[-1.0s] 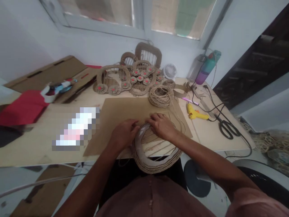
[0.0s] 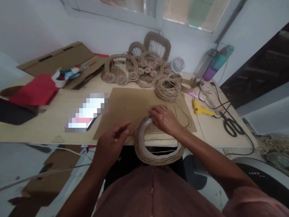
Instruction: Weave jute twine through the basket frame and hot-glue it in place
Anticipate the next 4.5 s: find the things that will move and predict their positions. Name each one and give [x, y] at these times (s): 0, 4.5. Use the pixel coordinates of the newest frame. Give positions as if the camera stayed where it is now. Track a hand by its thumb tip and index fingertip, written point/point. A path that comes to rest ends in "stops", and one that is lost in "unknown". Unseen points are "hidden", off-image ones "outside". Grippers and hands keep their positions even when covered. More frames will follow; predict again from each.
oval jute basket frame with white inner rim: [159, 139] [169, 138]
left hand: [129, 130]/[130, 123] [126, 121]/[125, 114]
right hand: [151, 118]/[148, 116] [152, 169]/[143, 163]

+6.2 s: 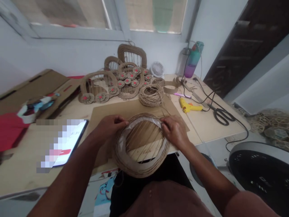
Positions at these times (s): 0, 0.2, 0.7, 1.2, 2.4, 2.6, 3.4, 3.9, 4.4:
oval jute basket frame with white inner rim: [142, 144] [144, 141] [144, 142] [143, 142] [144, 143] [143, 143] [144, 145] [146, 148] [147, 151]
left hand: [128, 124]/[126, 127] [127, 121]/[128, 121] [148, 124]/[148, 115] [122, 116]/[126, 109] [119, 156]/[120, 137] [115, 155]/[116, 138] [140, 115]/[143, 114] [144, 118]/[142, 120] [144, 121]/[142, 121]
right hand: [163, 125]/[160, 124] [161, 123]/[158, 119] [157, 130]/[157, 122] [158, 130]/[157, 121] [162, 134]/[159, 124] [165, 129]/[161, 121] [165, 120]/[164, 120] [164, 125]/[162, 125] [164, 126]/[161, 125]

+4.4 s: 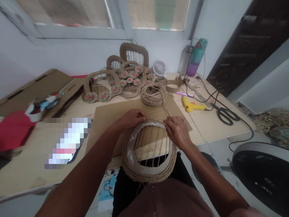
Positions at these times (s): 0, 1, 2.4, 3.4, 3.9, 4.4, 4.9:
oval jute basket frame with white inner rim: [149, 149] [142, 146] stops
yellow hot glue gun with glue stick: [191, 105] [191, 105] [189, 106] [187, 107] [181, 106] [179, 108] [177, 111]
loose strand of jute twine: [166, 114] [164, 118] [143, 107] stops
left hand: [146, 120]/[144, 120] [135, 119]/[134, 120] [132, 108]/[133, 113] [197, 152]/[190, 139] [186, 121]/[182, 122] [189, 120]/[184, 124] [189, 124]/[183, 128]
right hand: [166, 125]/[163, 124] [169, 119]/[170, 122] [201, 114]/[196, 107] [195, 113]/[189, 106] [189, 114]/[183, 105] [185, 117]/[180, 107] [181, 120]/[176, 110]

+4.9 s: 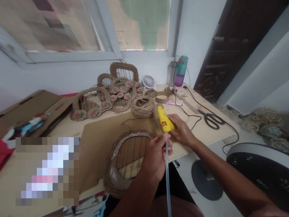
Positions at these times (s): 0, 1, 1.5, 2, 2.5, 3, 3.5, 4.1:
yellow hot glue gun with glue stick: [165, 121] [161, 122] [158, 122] [153, 131] [150, 136] [149, 133] [139, 133] [138, 132]
left hand: [172, 134]/[169, 137] [166, 138]/[169, 142] [173, 116]/[178, 125] [176, 151]/[183, 136] [177, 144]/[185, 140] [135, 151]/[142, 140] [113, 143]/[117, 137] [112, 145]/[118, 137]

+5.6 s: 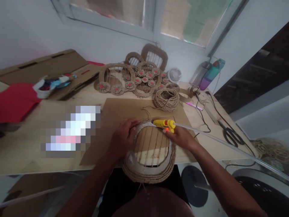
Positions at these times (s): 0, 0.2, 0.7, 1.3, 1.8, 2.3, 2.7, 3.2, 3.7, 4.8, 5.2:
yellow hot glue gun with glue stick: [165, 125] [172, 127] [170, 126] [175, 128] [181, 130] [182, 132] [179, 128] [184, 135] [181, 129] [189, 141] [186, 136]
left hand: [135, 129]/[139, 123] [135, 129]/[138, 123] [134, 129]/[138, 123] [135, 129]/[139, 123] [135, 129]/[139, 124] [137, 131]/[139, 125] [138, 131]/[139, 125] [138, 132]/[140, 125] stops
right hand: [163, 131]/[165, 132] [170, 133]/[172, 136] [168, 132]/[169, 132] [172, 134]/[172, 132] [179, 136]/[180, 139] [181, 138]/[182, 140] [177, 133]/[178, 133] [183, 142]/[186, 144] [179, 135]/[182, 136] [187, 148]/[190, 150] [185, 142]/[186, 143]

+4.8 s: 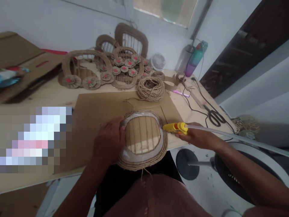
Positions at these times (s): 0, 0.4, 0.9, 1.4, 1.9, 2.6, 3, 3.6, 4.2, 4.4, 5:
yellow hot glue gun with glue stick: [177, 128] [174, 124] [178, 124] [178, 128] [186, 121] [188, 110] [183, 106] [183, 107] [187, 107] stops
loose strand of jute twine: [136, 100] [136, 100] [136, 100] [136, 100] [136, 100] [136, 100] [136, 100] [136, 100] [140, 99] [154, 102] [167, 113]
left hand: [123, 128]/[126, 120] [123, 128]/[125, 120] [123, 128]/[124, 120] [123, 128]/[126, 119] [123, 128]/[125, 120] [123, 113]/[127, 110] [124, 107]/[129, 105] [124, 110]/[129, 107] [124, 114]/[130, 114] [123, 116]/[129, 116] [122, 120]/[127, 119]
right hand: [175, 134]/[178, 136] [172, 129]/[174, 130] [175, 131]/[178, 134] [176, 134]/[180, 137] [183, 129]/[187, 134] [191, 113]/[188, 110] [187, 110]/[183, 106] [183, 102]/[180, 98] [143, 97]/[145, 99] [154, 98]/[156, 102] [176, 114]/[174, 116]

